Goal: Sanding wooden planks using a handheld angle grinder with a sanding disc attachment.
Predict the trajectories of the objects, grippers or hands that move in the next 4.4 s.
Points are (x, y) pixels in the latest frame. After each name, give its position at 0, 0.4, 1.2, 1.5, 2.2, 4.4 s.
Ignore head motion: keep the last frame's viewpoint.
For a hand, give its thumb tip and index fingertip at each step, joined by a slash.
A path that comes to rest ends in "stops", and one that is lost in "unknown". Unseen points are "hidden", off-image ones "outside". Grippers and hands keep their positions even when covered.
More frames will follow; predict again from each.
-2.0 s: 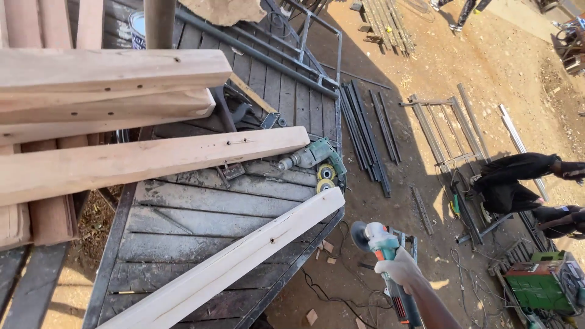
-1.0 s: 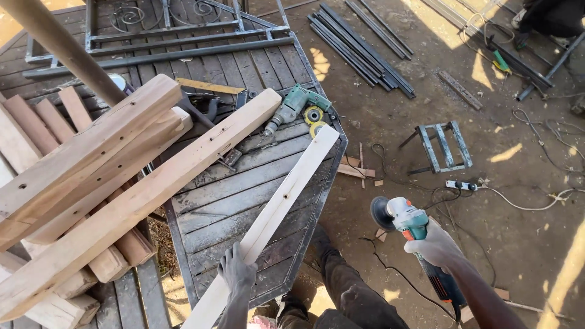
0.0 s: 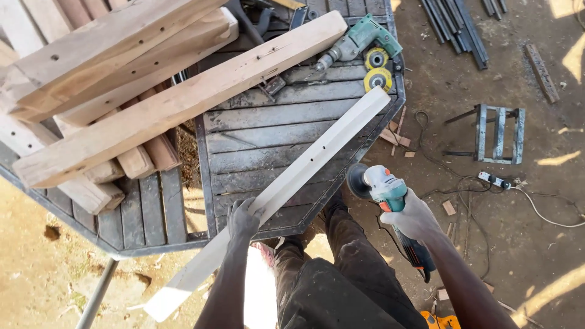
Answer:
teal and silver angle grinder: (395, 212) (337, 211) (196, 264) (170, 291) (217, 256) (432, 207)
pale sanded wooden plank: (272, 199) (264, 199) (243, 228) (226, 245) (229, 240) hidden
left hand: (262, 211)/(254, 200) (170, 286)/(184, 301) (155, 323)/(161, 303) (150, 324)/(157, 301) (142, 328)/(149, 309) unknown
right hand: (379, 221)/(392, 201) (327, 225)/(338, 201) (204, 279)/(200, 256) (183, 299)/(174, 282) (226, 268)/(225, 245) (415, 210)/(427, 195)

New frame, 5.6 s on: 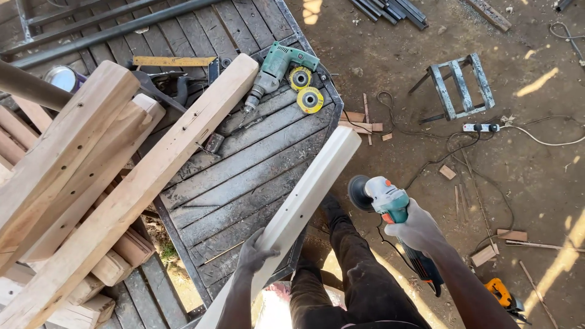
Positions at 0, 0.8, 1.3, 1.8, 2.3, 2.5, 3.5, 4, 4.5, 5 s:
teal and silver angle grinder: (399, 221) (306, 239) (239, 286) outside outside (200, 328) (355, 132) (383, 120) (344, 162) (356, 214)
pale sanded wooden plank: (279, 238) (262, 238) (243, 264) (246, 272) (252, 265) (250, 266) hidden hidden (263, 252) (264, 245)
left hand: (279, 252)/(264, 228) outside outside outside outside outside unknown
right hand: (388, 230)/(395, 209) (301, 256)/(306, 233) (241, 305)/(232, 276) outside outside outside/(203, 316) (351, 147)/(355, 131) (378, 132)/(381, 122) (340, 178)/(344, 162) (354, 231)/(358, 208)

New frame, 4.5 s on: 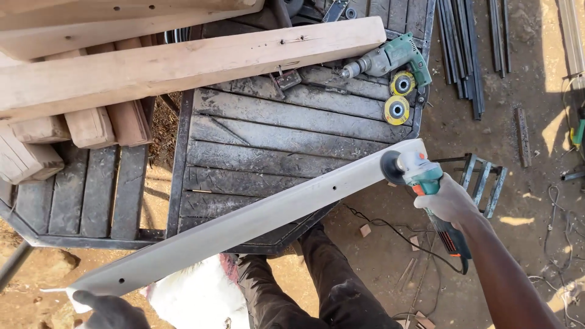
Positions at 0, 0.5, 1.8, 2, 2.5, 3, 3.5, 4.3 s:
teal and silver angle grinder: (430, 194) (403, 247) (422, 282) (419, 288) (411, 301) (399, 306) (385, 303) (438, 311)
pale sanded wooden plank: (261, 218) (269, 213) (273, 200) (269, 202) (263, 207) (270, 212) (264, 207) (285, 208)
left hand: (115, 300)/(71, 294) (271, 232)/(270, 198) (233, 240)/(226, 208) (220, 247)/(215, 212) (212, 250)/(211, 220) (219, 256)/(213, 229) (216, 246)/(209, 216) (272, 231)/(270, 203)
right hand: (418, 206)/(425, 193) (397, 262)/(404, 241) (416, 294)/(419, 272) (412, 300)/(414, 278) (401, 312)/(404, 293) (387, 320)/(394, 308) (367, 315)/(382, 285) (427, 314)/(428, 295)

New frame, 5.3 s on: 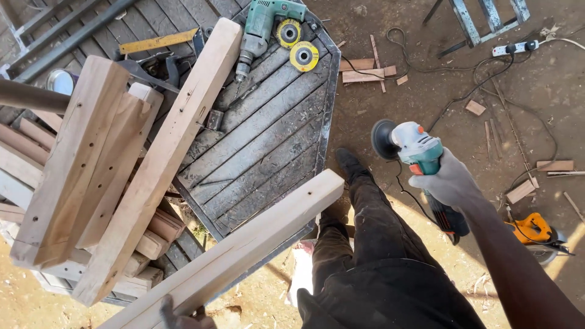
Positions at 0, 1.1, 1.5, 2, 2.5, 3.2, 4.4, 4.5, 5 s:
teal and silver angle grinder: (428, 172) (434, 163) (439, 172) (436, 173) (444, 188) (418, 208) (416, 206) stops
pale sanded wooden plank: (197, 281) (275, 227) (266, 226) (264, 227) (252, 216) (242, 219) (248, 216) stops
left hand: (175, 296)/(190, 310) (253, 245)/(264, 252) (240, 237)/(257, 256) (238, 237)/(254, 249) (234, 218)/(244, 239) (263, 227)/(230, 210) (244, 228)/(231, 216) (251, 230)/(229, 218) (249, 222)/(244, 208)
right hand: (407, 184)/(422, 158) (426, 184)/(425, 170) (426, 188)/(430, 174) (425, 191)/(431, 185) (432, 206)/(438, 193) (404, 224)/(414, 204) (403, 223)/(412, 209) stops

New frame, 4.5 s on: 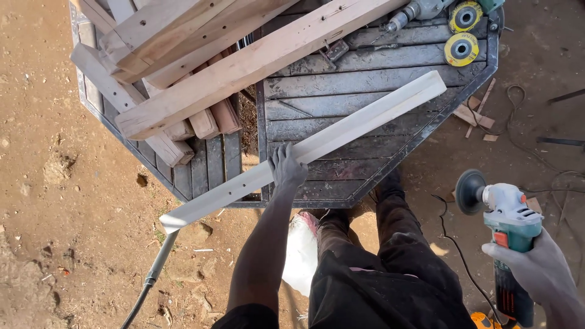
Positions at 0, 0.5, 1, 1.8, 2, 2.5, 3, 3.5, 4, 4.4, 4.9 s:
teal and silver angle grinder: (510, 238) (515, 236) (507, 242) (505, 229) (505, 232) (496, 230) (460, 215) (409, 188) (362, 178) (329, 190) (380, 171)
pale sanded wooden plank: (306, 152) (308, 154) (290, 174) (313, 171) (312, 172) (310, 172) (301, 174) (334, 162) (323, 166) stops
left hand: (303, 166)/(289, 142) (303, 158)/(306, 143) (303, 178)/(304, 156) (308, 181)/(309, 162) (309, 181)/(310, 163) (309, 185)/(297, 156) (247, 202)/(243, 177) (301, 192)/(289, 170) (248, 209)/(210, 221) stops
right hand: (486, 245)/(501, 239) (490, 242)/(499, 238) (482, 246)/(495, 239) (480, 236)/(491, 234) (479, 238)/(490, 233) (471, 241)/(486, 232) (441, 225)/(457, 213) (398, 202)/(420, 185) (359, 190)/(370, 174) (335, 204)/(339, 186) (374, 184)/(389, 171)

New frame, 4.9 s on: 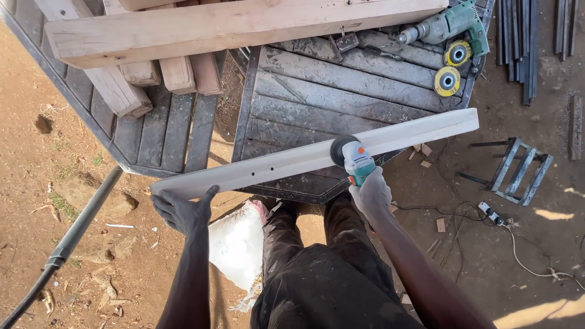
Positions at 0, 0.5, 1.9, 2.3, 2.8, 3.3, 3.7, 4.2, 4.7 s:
teal and silver angle grinder: (362, 174) (301, 183) (224, 182) (184, 188) (296, 179) (366, 164) (368, 160) (468, 185) (504, 218)
pale sanded wooden plank: (315, 156) (316, 155) (303, 159) (299, 159) (310, 155) (324, 157) (348, 153) (376, 145) (391, 145)
left hand: (217, 185)/(161, 192) (218, 185)/(161, 192) (118, 220)/(150, 197) (122, 236)/(151, 202) (177, 189)/(157, 189) (225, 179)/(170, 197) (291, 185)/(252, 166) (351, 166)/(344, 124) (346, 150)/(348, 130)
right hand: (355, 185)/(371, 175) (303, 197)/(312, 180) (234, 196)/(236, 178) (200, 202)/(198, 175) (301, 194)/(308, 176) (354, 174)/(373, 174) (364, 176)/(379, 166) (454, 192)/(473, 190) (494, 223)/(506, 224)

